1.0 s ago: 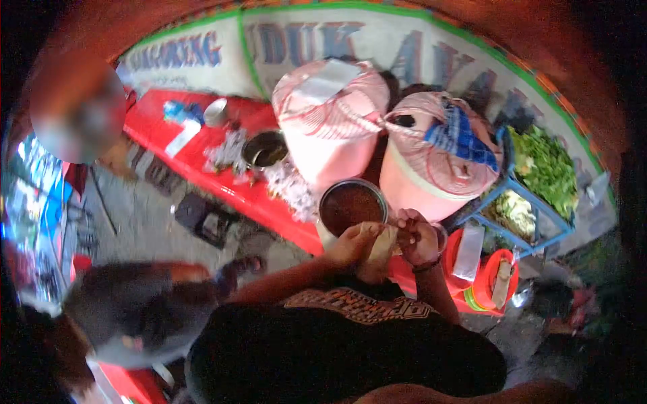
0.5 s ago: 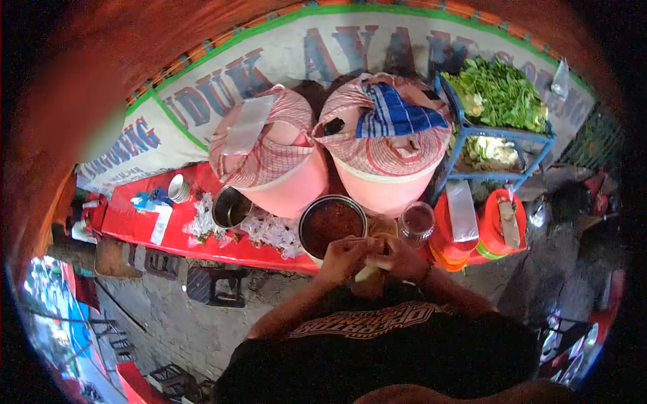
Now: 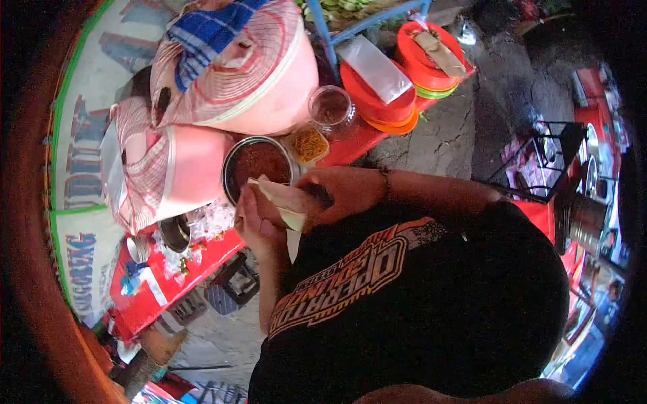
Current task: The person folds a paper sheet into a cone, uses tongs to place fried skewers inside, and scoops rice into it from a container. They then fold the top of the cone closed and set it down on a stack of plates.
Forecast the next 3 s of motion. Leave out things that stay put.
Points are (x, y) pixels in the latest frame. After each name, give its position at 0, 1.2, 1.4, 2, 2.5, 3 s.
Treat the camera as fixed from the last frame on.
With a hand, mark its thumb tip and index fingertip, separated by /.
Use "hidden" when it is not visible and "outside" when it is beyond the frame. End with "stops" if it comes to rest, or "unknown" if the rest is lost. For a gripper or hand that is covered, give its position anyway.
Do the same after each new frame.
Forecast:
folded brown paper food packet: (284, 207) hidden hidden hidden (460, 58) (460, 58)
left hand: (252, 193)/(254, 184) (405, 88)/(400, 78) (367, 129)/(366, 124) (321, 175)/(322, 169) (382, 223)/(386, 220) (458, 283)/(456, 281)
right hand: (317, 228)/(299, 196) (463, 50)/(468, 41) (459, 43)/(463, 35) (484, 74)/(488, 74) (401, 288)/(400, 289) (411, 309)/(410, 306)

